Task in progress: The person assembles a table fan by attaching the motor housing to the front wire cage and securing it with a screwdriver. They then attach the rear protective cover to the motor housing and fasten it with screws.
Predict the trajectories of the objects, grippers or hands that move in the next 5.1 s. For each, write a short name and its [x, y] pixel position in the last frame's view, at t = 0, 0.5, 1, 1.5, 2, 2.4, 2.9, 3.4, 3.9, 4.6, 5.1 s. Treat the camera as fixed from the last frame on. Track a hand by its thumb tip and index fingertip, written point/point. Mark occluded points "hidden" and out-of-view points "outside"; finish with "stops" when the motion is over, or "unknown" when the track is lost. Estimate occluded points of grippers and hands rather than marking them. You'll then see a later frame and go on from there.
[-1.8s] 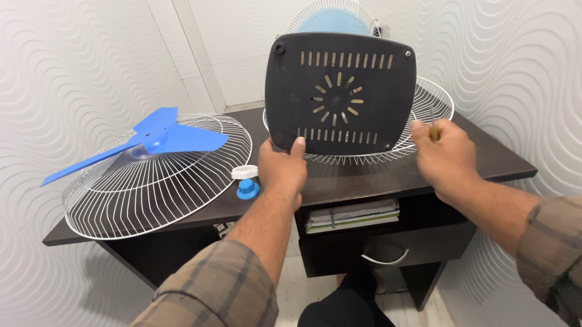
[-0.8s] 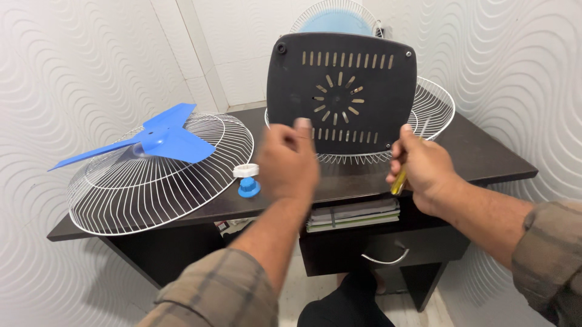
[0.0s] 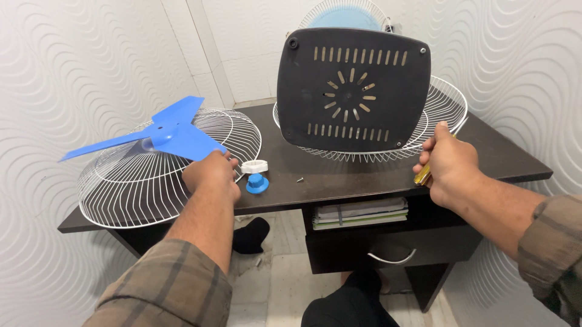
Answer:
blue three-blade fan propeller: [167, 134] [221, 116] [240, 118] [255, 124] stops
yellow-handled screwdriver: [427, 169] [425, 169] [426, 169] [423, 168] [422, 165] [401, 167] [387, 179] [386, 170] stops
left hand: [216, 149]/[221, 152] [243, 150]/[249, 151] [253, 152]/[258, 159] [258, 159]/[257, 160] [258, 151]/[253, 151] [386, 173]/[366, 166] [388, 194]/[378, 195] [397, 188]/[384, 185] [393, 190]/[377, 183] [392, 187]/[377, 179] [389, 185]/[377, 181]
right hand: [442, 123]/[429, 146] [438, 124]/[424, 147] [439, 125]/[425, 147] [435, 125]/[422, 147] [441, 120]/[420, 145] [395, 140]/[391, 153] [377, 160]/[374, 185] [391, 147]/[382, 161] [397, 151]/[401, 136] [405, 147]/[402, 140] [402, 145]/[396, 153]

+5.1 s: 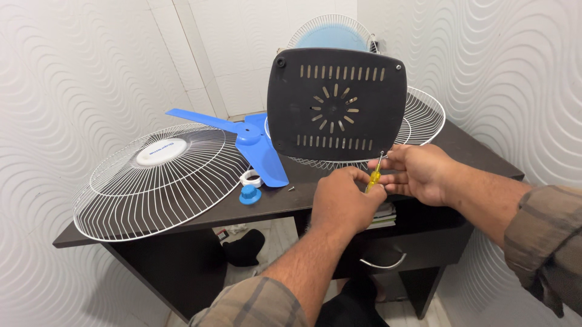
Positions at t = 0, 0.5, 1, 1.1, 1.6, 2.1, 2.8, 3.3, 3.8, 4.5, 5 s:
yellow-handled screwdriver: [375, 177] [374, 175] [375, 176] [375, 177] [370, 179] [378, 179] [384, 183] stops
left hand: [380, 191]/[368, 187] [379, 190]/[371, 191] [375, 181]/[381, 193] [375, 182]/[382, 191] [360, 176]/[377, 187] [393, 184]/[386, 199] [378, 177]/[396, 184] [394, 181]/[392, 194] [390, 177]/[397, 190] [385, 185]/[394, 186] [393, 188]/[394, 189]
right hand: [392, 152]/[386, 160] [380, 155]/[382, 156] [380, 156]/[386, 156] [379, 156]/[384, 156] [375, 155]/[381, 159] [375, 155]/[379, 161] [376, 154]/[383, 161] [376, 153]/[384, 160] [375, 152]/[386, 159] [384, 156]/[388, 150] [382, 157]/[385, 155]

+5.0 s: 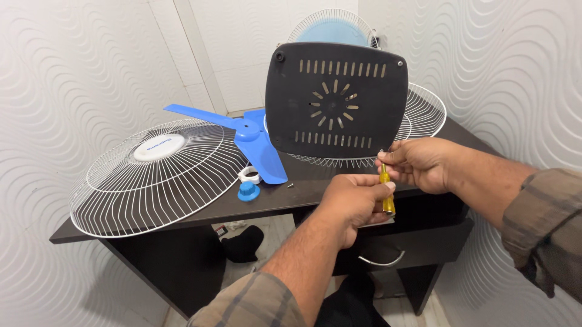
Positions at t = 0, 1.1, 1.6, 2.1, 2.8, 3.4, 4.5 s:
yellow-handled screwdriver: [386, 183] [385, 182] [381, 181] [373, 180] [369, 178] [368, 180] [350, 172]
left hand: [393, 185]/[394, 186] [394, 181]/[395, 188] [380, 176]/[394, 180] [381, 181]/[381, 186] [367, 168]/[380, 176] [371, 175]/[374, 183] [355, 180]/[353, 181]

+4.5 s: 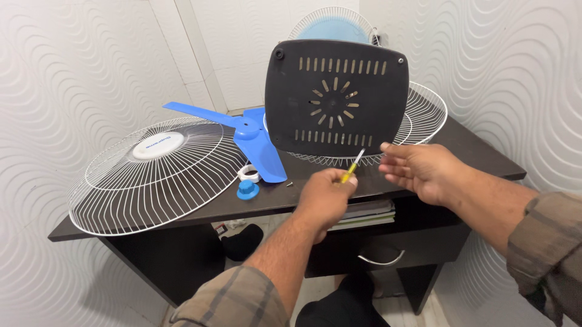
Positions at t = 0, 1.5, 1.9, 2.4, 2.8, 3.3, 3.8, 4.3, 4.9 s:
yellow-handled screwdriver: [350, 172] [329, 187] [329, 186] [328, 186] [329, 186] [329, 186] [330, 185] [327, 181] [287, 143]
small silver screw: hidden hidden [382, 149] [383, 150] [382, 151] [364, 172] stops
left hand: [354, 180]/[353, 180] [328, 196]/[318, 197] [328, 195]/[317, 197] [327, 195]/[316, 196] [328, 195]/[317, 196] [328, 196]/[317, 197] [328, 194]/[318, 195] [327, 191]/[317, 193] [296, 146]/[292, 153]
right hand: [384, 146]/[386, 154] [387, 147]/[383, 155] [385, 147]/[383, 154] [388, 148]/[384, 153] [388, 148]/[382, 153] [366, 178]/[372, 184] [376, 182]/[380, 181] [390, 165]/[398, 159] [388, 134]/[398, 136]

